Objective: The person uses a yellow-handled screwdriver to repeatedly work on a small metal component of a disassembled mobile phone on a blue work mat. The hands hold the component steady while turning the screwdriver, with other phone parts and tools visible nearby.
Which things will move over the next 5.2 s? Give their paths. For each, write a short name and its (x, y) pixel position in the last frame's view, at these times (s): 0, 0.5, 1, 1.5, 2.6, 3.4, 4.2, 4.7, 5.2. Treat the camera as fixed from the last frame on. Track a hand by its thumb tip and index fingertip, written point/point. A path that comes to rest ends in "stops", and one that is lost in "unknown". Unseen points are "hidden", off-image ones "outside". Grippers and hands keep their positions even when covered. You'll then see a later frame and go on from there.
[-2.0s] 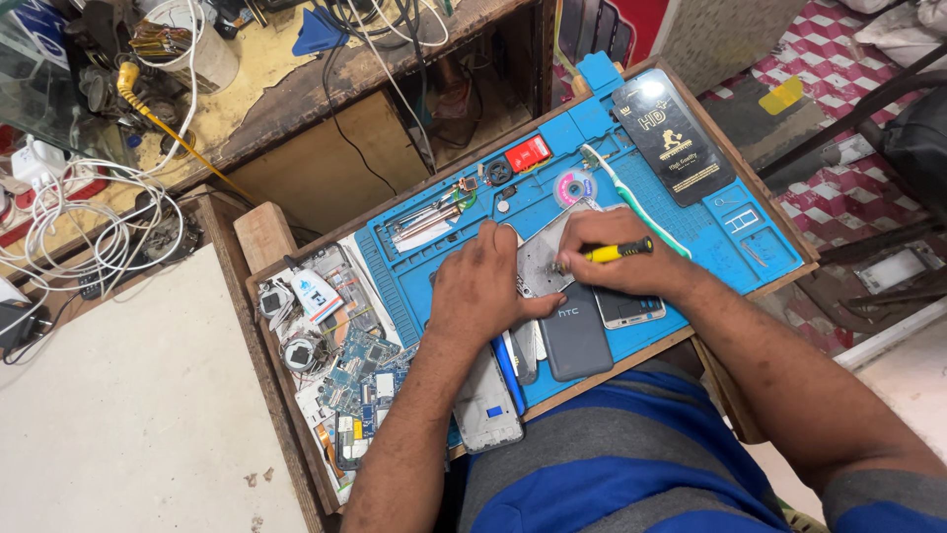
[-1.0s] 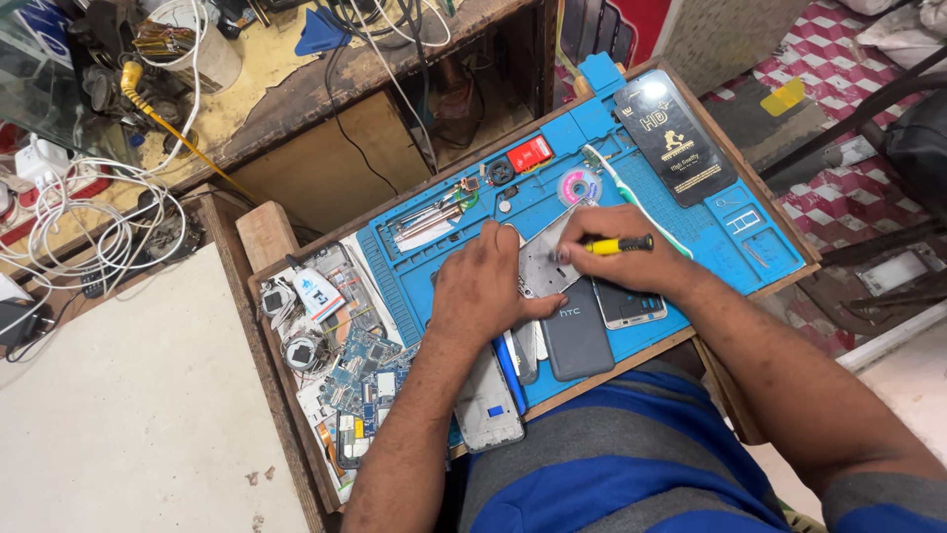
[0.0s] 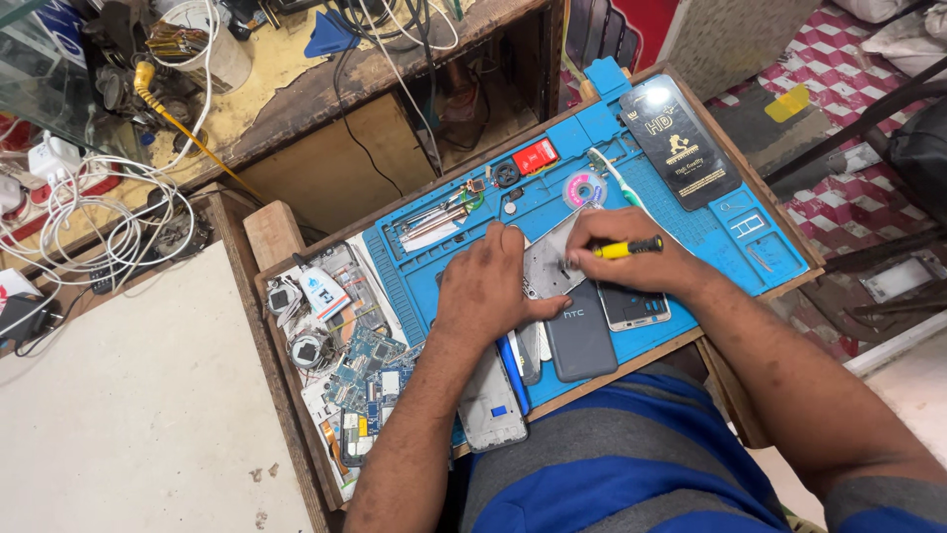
yellow and black screwdriver: (614, 250) (613, 250) (618, 249) (616, 245) (605, 259) (602, 253) (599, 254) (595, 264) (598, 252)
right hand: (574, 259)/(578, 257) (574, 264)/(577, 263) (577, 260)/(582, 258) (573, 259)/(584, 261) (569, 281)/(572, 273) (565, 270)/(571, 262) (559, 262)/(571, 257) (558, 285)/(562, 276) (558, 261)/(567, 255)

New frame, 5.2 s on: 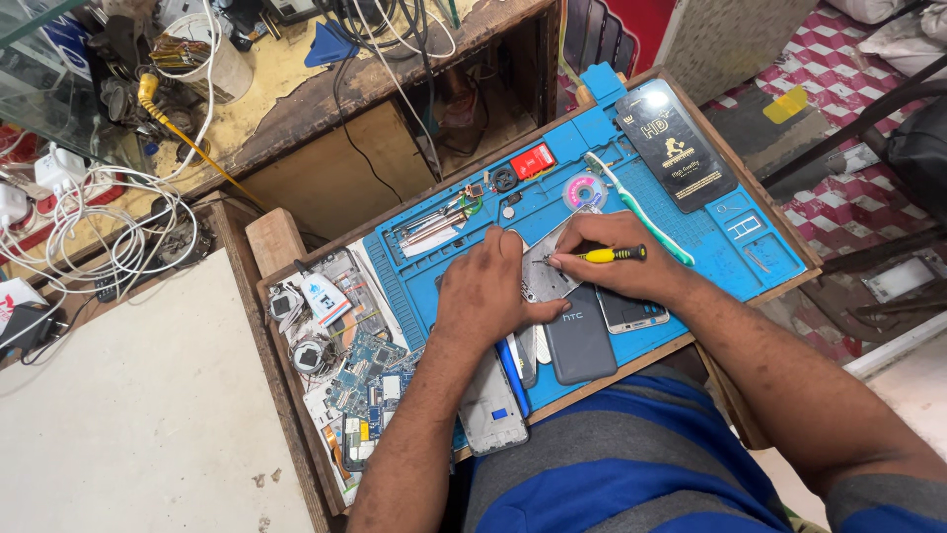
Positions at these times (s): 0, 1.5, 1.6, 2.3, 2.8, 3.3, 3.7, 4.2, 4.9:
right hand: (557, 265)/(565, 259) (556, 260)/(563, 255) (557, 259)/(562, 255) (551, 271)/(557, 260) (551, 278)/(549, 264) (557, 271)/(562, 264) (560, 291)/(562, 282) (559, 277)/(558, 272) (560, 278)/(557, 272)

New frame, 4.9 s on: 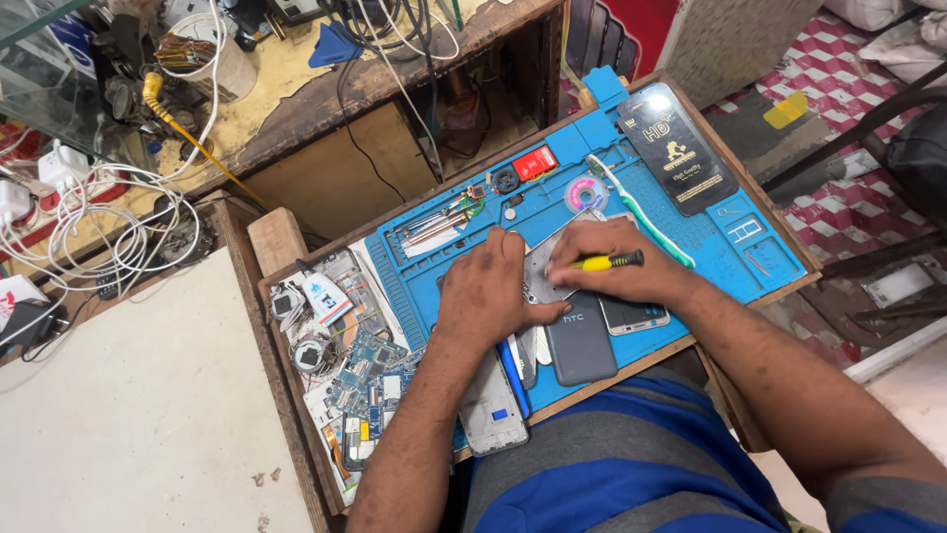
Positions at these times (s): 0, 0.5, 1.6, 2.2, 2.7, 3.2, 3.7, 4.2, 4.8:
yellow and black screwdriver: (593, 265) (596, 262) (594, 271) (589, 262) (597, 251) (603, 254) (603, 248) (607, 249) (610, 246)
right hand: (561, 282)/(558, 276) (559, 274)/(565, 271) (559, 294)/(560, 284) (551, 274)/(557, 264) (559, 253)/(565, 247) (565, 260)/(572, 256) (567, 251)/(573, 248) (569, 259)/(576, 255) (571, 256)/(577, 255)

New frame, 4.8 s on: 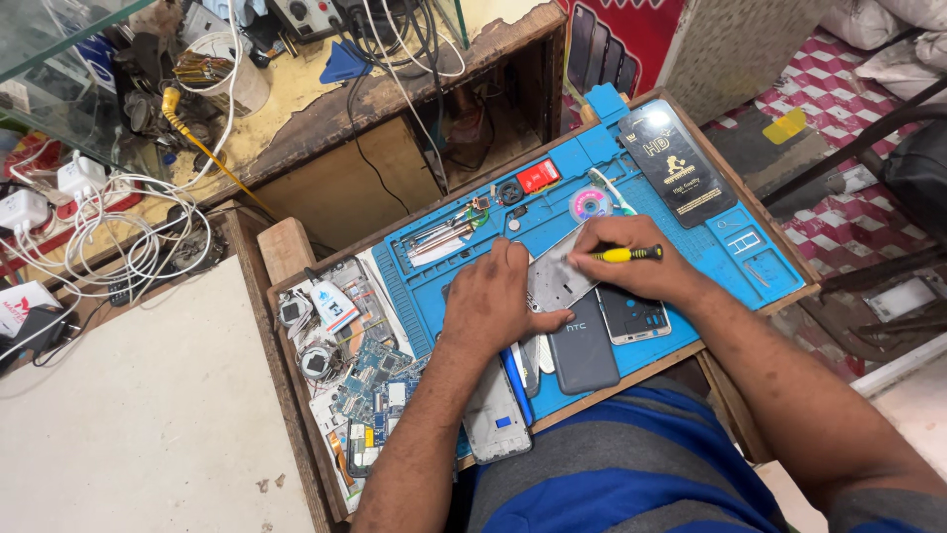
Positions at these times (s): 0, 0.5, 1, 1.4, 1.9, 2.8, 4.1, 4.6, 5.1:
right hand: (574, 264)/(581, 263) (571, 261)/(574, 258) (573, 260)/(579, 258) (572, 270)/(580, 269) (575, 282)/(584, 278) (580, 277)/(591, 275) (576, 270)/(596, 275) stops

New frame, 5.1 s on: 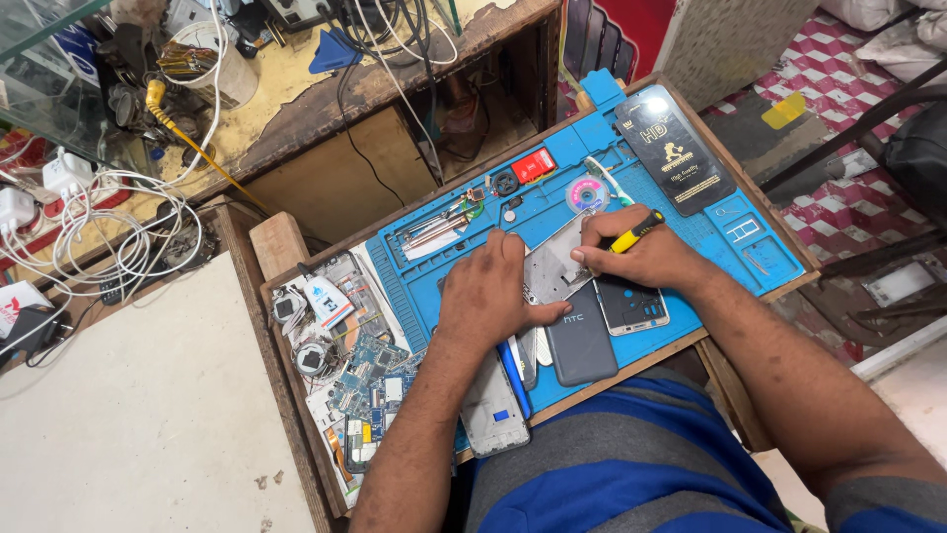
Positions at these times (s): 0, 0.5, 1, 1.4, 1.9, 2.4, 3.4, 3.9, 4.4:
yellow and black screwdriver: (623, 243) (622, 244) (617, 249) (606, 251) (607, 241) (602, 257) (594, 261) (587, 268) (587, 268)
right hand: (576, 258)/(596, 263) (572, 265)/(595, 271) (569, 273)/(581, 271) (562, 264)/(578, 261) (563, 248)/(573, 247) (559, 277)/(567, 270) (563, 289)/(561, 271) (555, 291)/(557, 272) (556, 281)/(558, 269)

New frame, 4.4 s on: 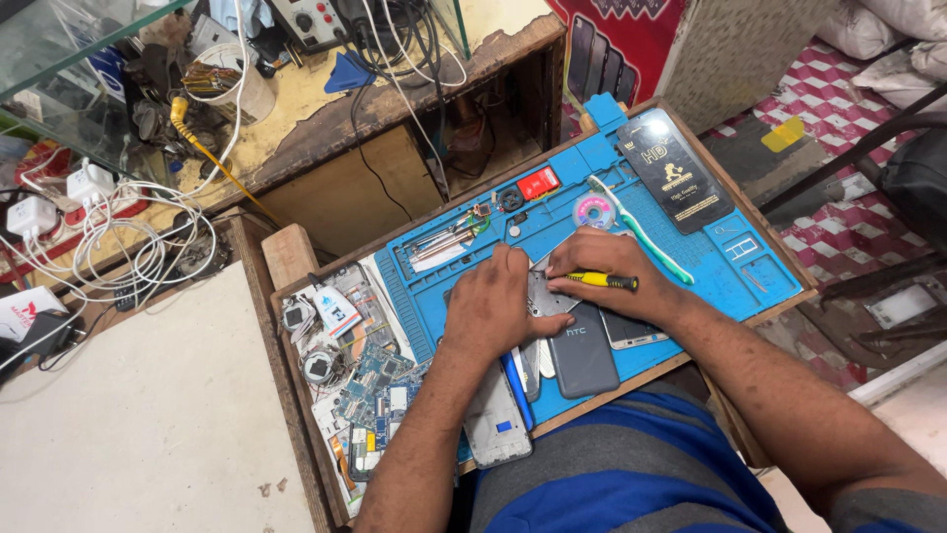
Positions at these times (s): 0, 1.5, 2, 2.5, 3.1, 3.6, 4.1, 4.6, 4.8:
right hand: (558, 290)/(561, 278) (558, 282)/(560, 274) (559, 291)/(563, 285) (564, 293)/(563, 285) (564, 293)/(562, 288) (561, 287)/(564, 280) (565, 304)/(563, 297) (564, 293)/(563, 285) (563, 288)/(563, 278)

